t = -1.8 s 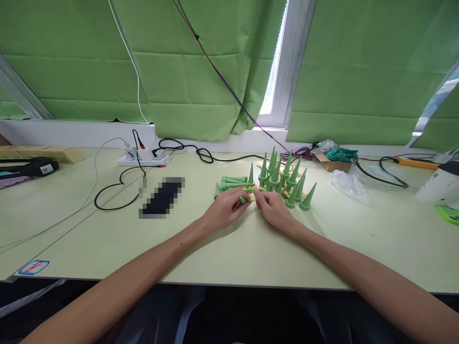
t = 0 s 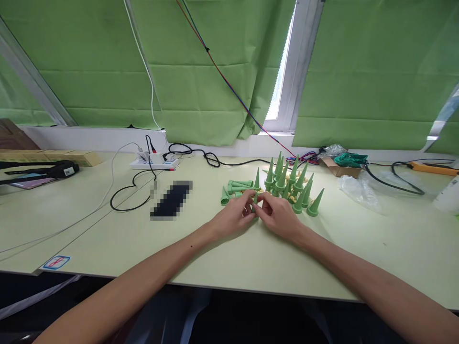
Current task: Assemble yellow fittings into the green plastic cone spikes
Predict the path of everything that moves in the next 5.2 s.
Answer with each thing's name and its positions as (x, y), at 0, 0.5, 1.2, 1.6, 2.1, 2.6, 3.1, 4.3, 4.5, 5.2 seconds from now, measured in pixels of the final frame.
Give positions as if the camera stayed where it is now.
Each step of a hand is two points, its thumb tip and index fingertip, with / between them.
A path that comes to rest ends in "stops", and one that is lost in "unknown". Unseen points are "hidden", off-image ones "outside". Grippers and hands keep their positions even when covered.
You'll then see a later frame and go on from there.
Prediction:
green plastic cone spike: (255, 200) (260, 201) (261, 201) (264, 192) stops
green plastic cone spike: hidden hidden hidden (247, 195) (247, 195) (248, 193) (244, 179) (244, 183) stops
left hand: (255, 213)/(260, 199) (244, 193)/(245, 189) (247, 203)/(246, 204) (250, 206)/(247, 207) (250, 207)/(245, 208) (249, 204)/(251, 202) (244, 192)/(247, 191) (244, 190)/(238, 191) stops
right hand: (256, 206)/(257, 206) (262, 197)/(263, 197) (263, 195)/(264, 182) (256, 206)/(253, 205) (255, 209)/(250, 209) (256, 208)/(252, 207) (258, 207)/(254, 206) (248, 207)/(241, 199) (247, 207)/(241, 202) (255, 209)/(245, 206)

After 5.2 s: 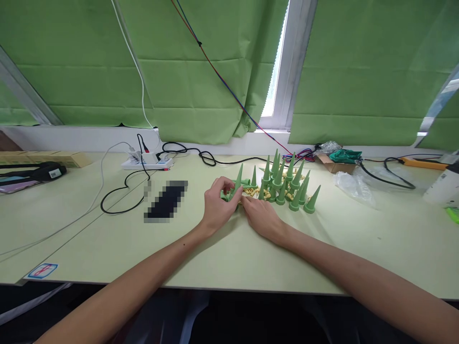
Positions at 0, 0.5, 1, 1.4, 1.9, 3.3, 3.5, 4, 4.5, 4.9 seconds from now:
green plastic cone spike: (238, 182) (232, 177) (230, 177) (230, 177) (233, 181) (247, 204) (247, 204) (247, 210) (248, 210) (247, 206)
small yellow fitting: hidden hidden hidden hidden (242, 204) (255, 203) (256, 202) stops
left hand: (241, 188)/(233, 191) (236, 185)/(229, 189) (235, 184)/(228, 189) (236, 185)/(229, 190) (240, 184)/(230, 189) (252, 204)/(255, 201) (253, 205)/(253, 196) (258, 211)/(257, 212) (254, 205)/(255, 211) (254, 205)/(256, 200)
right hand: (252, 208)/(242, 205) (247, 205)/(242, 204) (246, 204)/(241, 203) (244, 206)/(243, 206) (245, 205)/(246, 204) (258, 203)/(255, 209) (259, 203)/(256, 206) (264, 199)/(261, 206) (261, 202)/(261, 210) (261, 201)/(267, 214)

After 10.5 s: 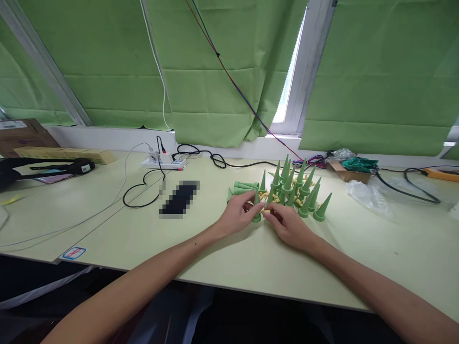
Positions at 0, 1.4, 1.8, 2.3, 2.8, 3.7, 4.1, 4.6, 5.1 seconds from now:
green plastic cone spike: (257, 207) (261, 201) (263, 210) (262, 215) (262, 214) (264, 207) (262, 208) stops
small yellow fitting: (266, 212) (269, 203) (268, 205) (268, 207) (270, 206) (271, 204) (269, 205) (270, 210) (269, 214)
left hand: (266, 203)/(253, 210) (259, 191)/(259, 199) (265, 198)/(264, 201) (268, 203)/(264, 199) (269, 207)/(265, 198) (261, 194)/(256, 224) (264, 196)/(262, 217) (268, 205)/(258, 216) (269, 214)/(266, 215)
right hand: (266, 212)/(269, 221) (270, 204)/(272, 212) (270, 205)/(271, 213) (270, 205)/(278, 218) (271, 203)/(280, 219) (272, 204)/(270, 211) (271, 205)/(269, 212) (270, 204)/(277, 218) (268, 206)/(279, 220)

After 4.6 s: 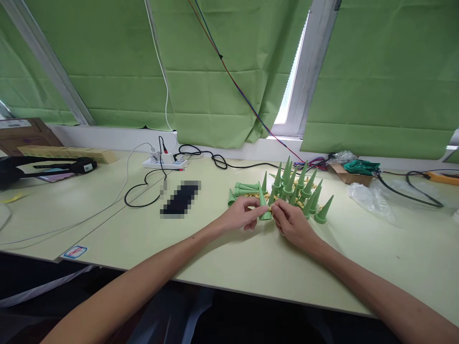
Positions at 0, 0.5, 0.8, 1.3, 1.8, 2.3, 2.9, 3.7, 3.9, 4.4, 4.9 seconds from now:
left hand: (269, 207)/(259, 217) (271, 216)/(267, 217) (268, 220)/(267, 218) (268, 217)/(267, 212) (264, 197)/(261, 205) (269, 204)/(265, 201) (270, 210)/(270, 199) (267, 209)/(266, 196) (264, 206)/(261, 199) (268, 201)/(260, 214) (269, 205)/(264, 216)
right hand: (272, 205)/(278, 219) (270, 207)/(280, 222) (269, 207)/(280, 224) (269, 205)/(279, 223) (272, 204)/(274, 215) (270, 206)/(275, 219) (273, 203)/(279, 221) (271, 205)/(277, 220) (272, 205)/(272, 216) (270, 208)/(269, 216) (270, 209)/(274, 221)

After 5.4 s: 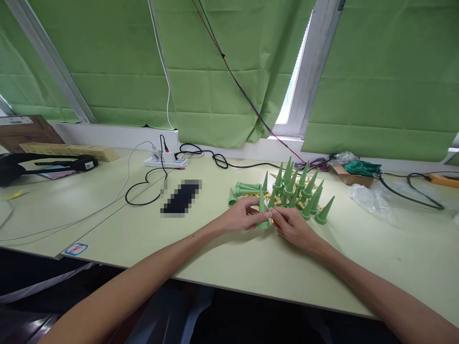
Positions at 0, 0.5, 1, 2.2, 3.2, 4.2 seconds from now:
small yellow fitting: (270, 219) (270, 216) (270, 206) (270, 210) (270, 207) (269, 216)
left hand: (274, 215)/(270, 218) (273, 212)/(268, 210) (268, 208)/(264, 196) (272, 213)/(267, 201) (263, 196)/(260, 193) (270, 208)/(266, 200)
right hand: (270, 210)/(279, 226) (270, 207)/(279, 224) (273, 205)/(273, 217) (272, 206)/(279, 220) (272, 207)/(273, 220) (271, 209)/(277, 223)

